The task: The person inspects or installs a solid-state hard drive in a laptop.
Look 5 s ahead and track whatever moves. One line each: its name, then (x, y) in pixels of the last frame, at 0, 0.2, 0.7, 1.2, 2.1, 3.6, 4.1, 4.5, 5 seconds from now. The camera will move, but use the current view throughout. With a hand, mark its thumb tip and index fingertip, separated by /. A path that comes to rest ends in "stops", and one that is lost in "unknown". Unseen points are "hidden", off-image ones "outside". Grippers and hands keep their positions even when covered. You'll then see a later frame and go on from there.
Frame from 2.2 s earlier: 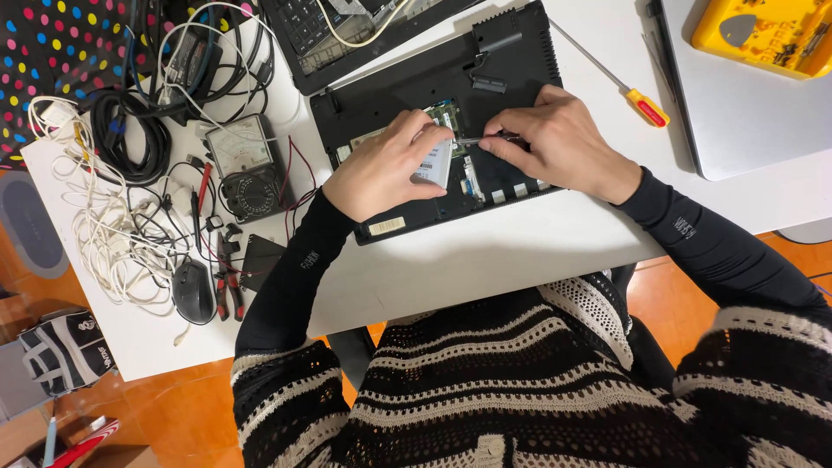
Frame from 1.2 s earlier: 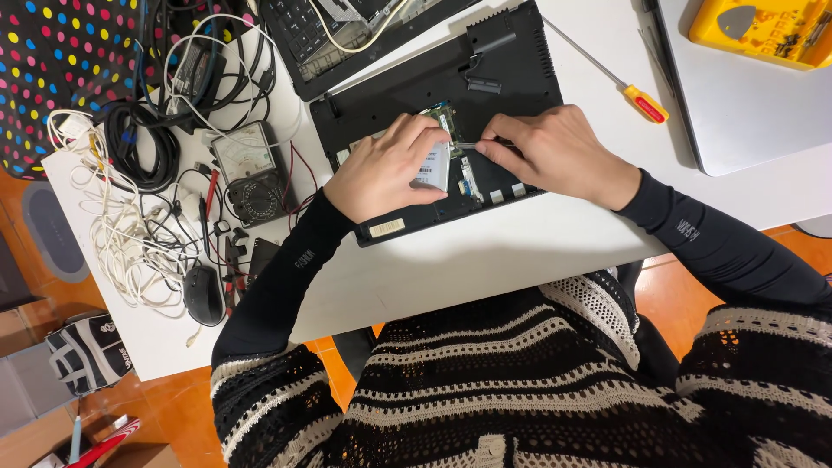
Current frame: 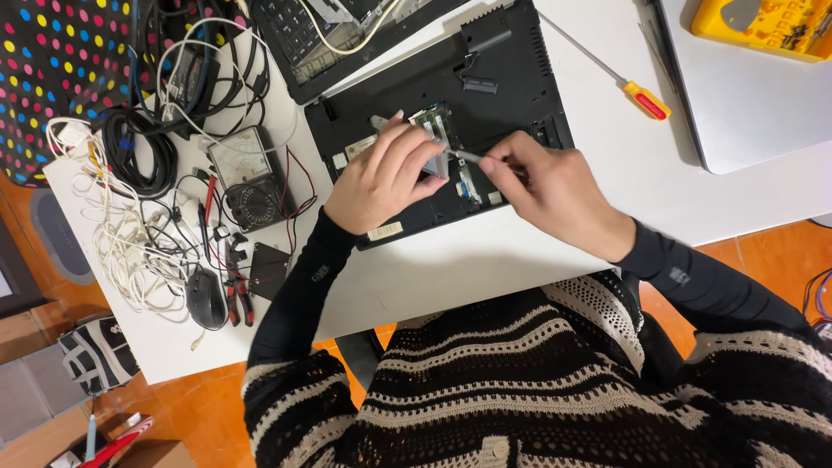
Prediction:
silver Transcend solid-state drive: (422, 151) (429, 152) (460, 203) (462, 215) (466, 210) (477, 188) (474, 207) (452, 192) (453, 191)
clear-handled tester screwdriver: (495, 164) (513, 140) (469, 146) (478, 145) (504, 159) (546, 224) (549, 229) (531, 201) (534, 206)
left hand: (443, 172)/(435, 141) (459, 186)/(433, 153) (472, 234)/(448, 188) (479, 241)/(450, 192) (487, 251)/(463, 215) (471, 252)/(434, 143) (466, 247)/(469, 175) (461, 224)/(432, 169) (448, 216)/(437, 171)
right hand: (488, 166)/(498, 163) (486, 172)/(510, 142) (461, 204)/(459, 158) (472, 208)/(473, 167) (485, 233)/(505, 172) (490, 247)/(530, 187) (500, 263)/(534, 208) (492, 220)/(492, 188) (492, 213)/(494, 195)

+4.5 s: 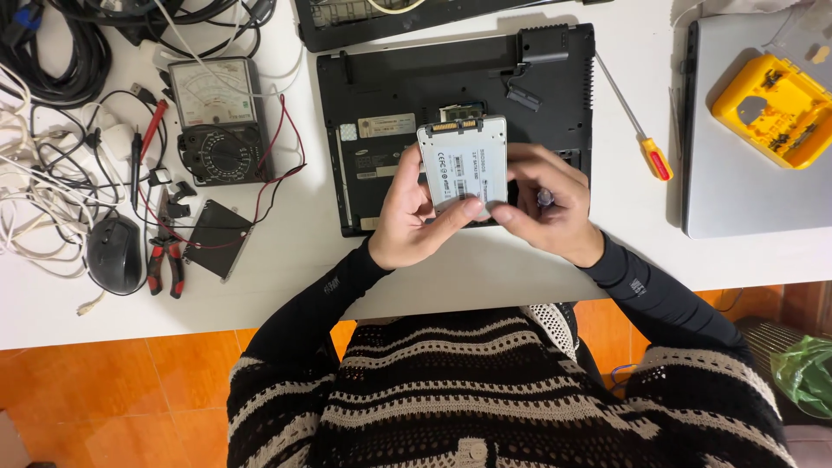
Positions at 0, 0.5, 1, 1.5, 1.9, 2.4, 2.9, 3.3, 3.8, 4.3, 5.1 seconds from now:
silver Transcend solid-state drive: (464, 169) (465, 168) (467, 167) (471, 171) (476, 174) (477, 183) (480, 192) (477, 190) (476, 184) (476, 185) (463, 162)
clear-handled tester screwdriver: (543, 198) (544, 203) (546, 198) (547, 196) (551, 195) (554, 196) (553, 195) (554, 198) (555, 193) (558, 183) (554, 194)
left hand: (470, 206)/(450, 139) (458, 195)/(453, 142) (461, 196)/(458, 141) (466, 202)/(463, 146) (470, 208)/(467, 155) (443, 210)/(466, 178) (454, 226)/(472, 202) (445, 214)/(471, 197) (436, 203)/(468, 190) (447, 228)/(464, 213) (425, 187)/(449, 153)
right hand: (497, 208)/(506, 175) (498, 200)/(505, 182) (500, 199)/(502, 185) (505, 194)/(508, 186) (509, 193)/(513, 188) (512, 197)/(514, 198) (512, 199)/(516, 203) (510, 204)/(518, 206) (516, 196)/(515, 206) (513, 192)/(511, 199) (508, 203)/(500, 177)

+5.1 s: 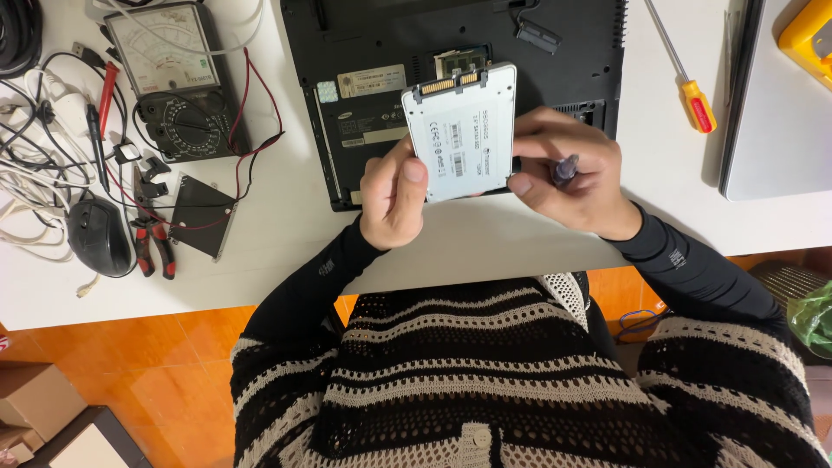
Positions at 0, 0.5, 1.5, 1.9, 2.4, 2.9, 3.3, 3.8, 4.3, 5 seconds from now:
silver Transcend solid-state drive: (462, 135) (526, 15) (505, 93) (505, 85) (487, 19) (452, 28) (412, 52) (474, 27) (444, 29) outside
clear-handled tester screwdriver: (564, 169) outside outside outside (684, 56) (507, 215) (579, 122) (644, 19) (633, 33) outside
left hand: (417, 165)/(446, 124) (453, 52)/(479, 30) (427, 168)/(451, 85) (435, 165)/(448, 79) (398, 103)/outside (284, 196)/outside (170, 8)/outside (425, 117)/outside (392, 95)/outside (370, 59)/outside
right hand: (512, 180)/(504, 150) outside/(636, 38) (614, 30)/(592, 50) (615, 13)/(583, 8) (542, 38)/outside (475, 133)/(479, 136) (473, 169)/outside (517, 107)/outside (527, 125)/outside outside

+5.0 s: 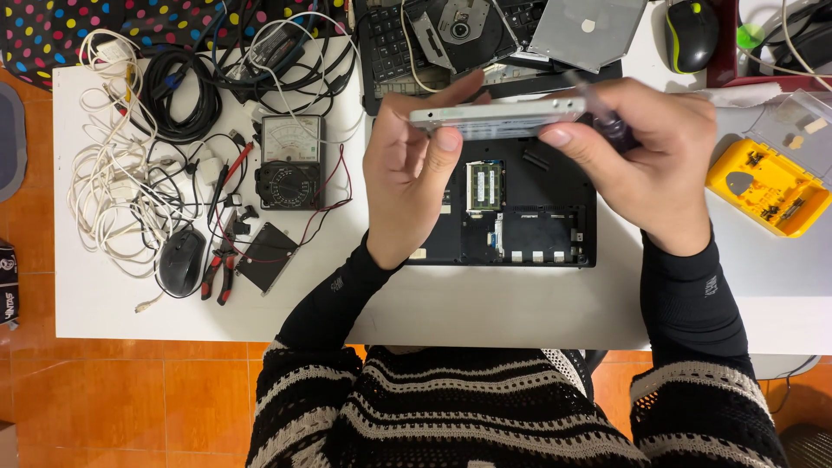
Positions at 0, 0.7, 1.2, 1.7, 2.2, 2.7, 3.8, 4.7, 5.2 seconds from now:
silver Transcend solid-state drive: (497, 117) (510, 125) (503, 132) (503, 131) (496, 141) (496, 142) (462, 167) (470, 152) (470, 152)
clear-handled tester screwdriver: (601, 112) (613, 85) (587, 81) (586, 79) (580, 90) (577, 95) (559, 159) (546, 137) (532, 147)
left hand: (454, 132)/(448, 100) (473, 163)/(464, 130) (515, 217)/(457, 99) (514, 217)/(459, 111) (509, 230)/(452, 115) (504, 218)/(449, 119) (399, 180)/(507, 104) (398, 149)/(504, 92) (426, 183)/(488, 97)
right hand: (546, 130)/(577, 116) (571, 110)/(576, 128) (559, 106)/(556, 130) (556, 108)/(551, 124) (551, 120)/(544, 124) (550, 121)/(545, 124) (561, 162)/(574, 144) (554, 144)/(560, 131) (541, 157)/(547, 145)

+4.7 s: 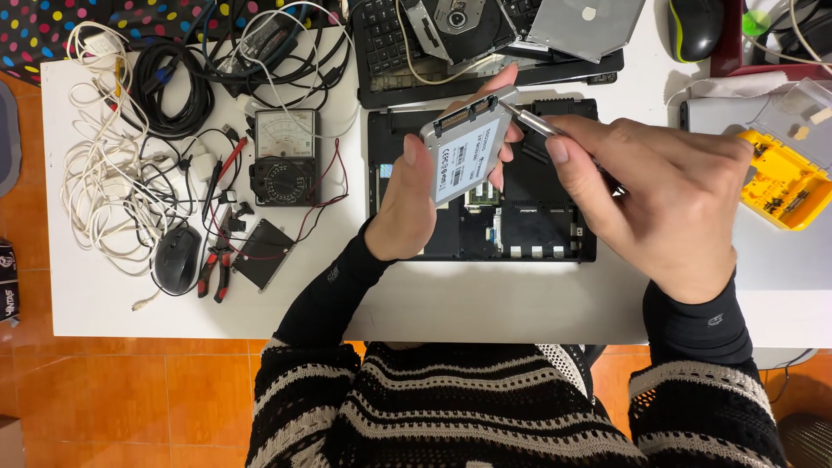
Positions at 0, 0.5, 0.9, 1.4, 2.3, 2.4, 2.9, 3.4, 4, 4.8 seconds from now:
silver Transcend solid-state drive: (467, 146) (467, 146) (461, 150) (477, 161) (515, 184) (516, 186) (518, 197) (504, 188) (499, 187) (467, 187)
clear-handled tester screwdriver: (546, 130) (531, 140) (537, 136) (588, 132) (540, 176) (541, 174) (537, 189) (524, 240) (525, 230) (620, 192)
left hand: (391, 144)/(503, 83) (421, 178)/(486, 88) (388, 150)/(500, 95) (412, 130)/(515, 146) (494, 183)/(542, 165) (494, 184)/(546, 166) (495, 195)/(537, 177) (494, 234)/(469, 158) (490, 221)/(459, 161) (450, 245)/(415, 159)
right hand: (554, 137)/(560, 124) (541, 150)/(547, 138) (546, 143)/(552, 133) (577, 139)/(591, 123) (532, 184)/(555, 162) (532, 181)/(561, 163) (535, 190)/(562, 177) (540, 201)/(545, 199) (535, 189)/(541, 186) (553, 185)/(595, 163)

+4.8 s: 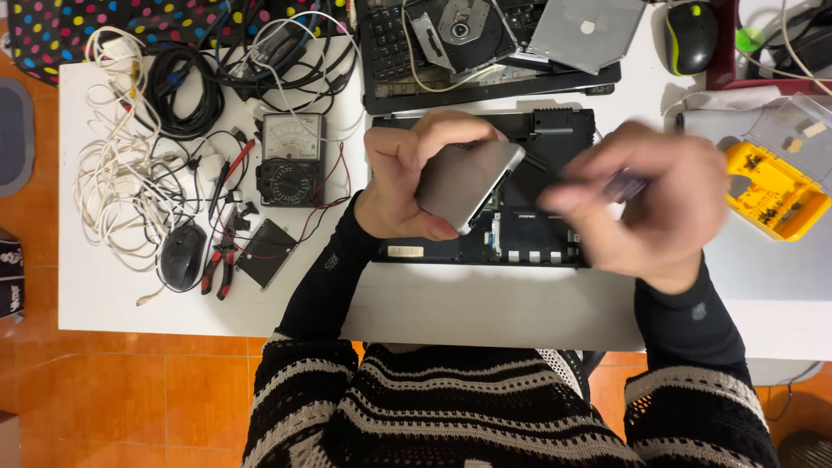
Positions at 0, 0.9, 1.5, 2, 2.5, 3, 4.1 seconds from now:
silver Transcend solid-state drive: (468, 183) (449, 172) (439, 154) (452, 131) (418, 131) (418, 150) (438, 184)
clear-handled tester screwdriver: (618, 187) (530, 130) (553, 116) (579, 100) (588, 124) (574, 141) (611, 133)
small black SATA connector cable: (536, 161) (536, 161) (536, 161) (536, 161) (536, 161) (536, 161) (567, 155)
left hand: (451, 241)/(417, 156) (437, 226)/(408, 152) (385, 190)/(390, 132) (422, 104)/(452, 89) (366, 110)/(403, 64) (396, 135)/(405, 108) (458, 182)/(453, 148)
right hand: (553, 181)/(594, 159) (481, 194)/(455, 109) (467, 171)/(462, 83) (497, 111)/(494, 101) (584, 139)/(570, 113) (582, 154)/(589, 135) (569, 167)/(576, 152)

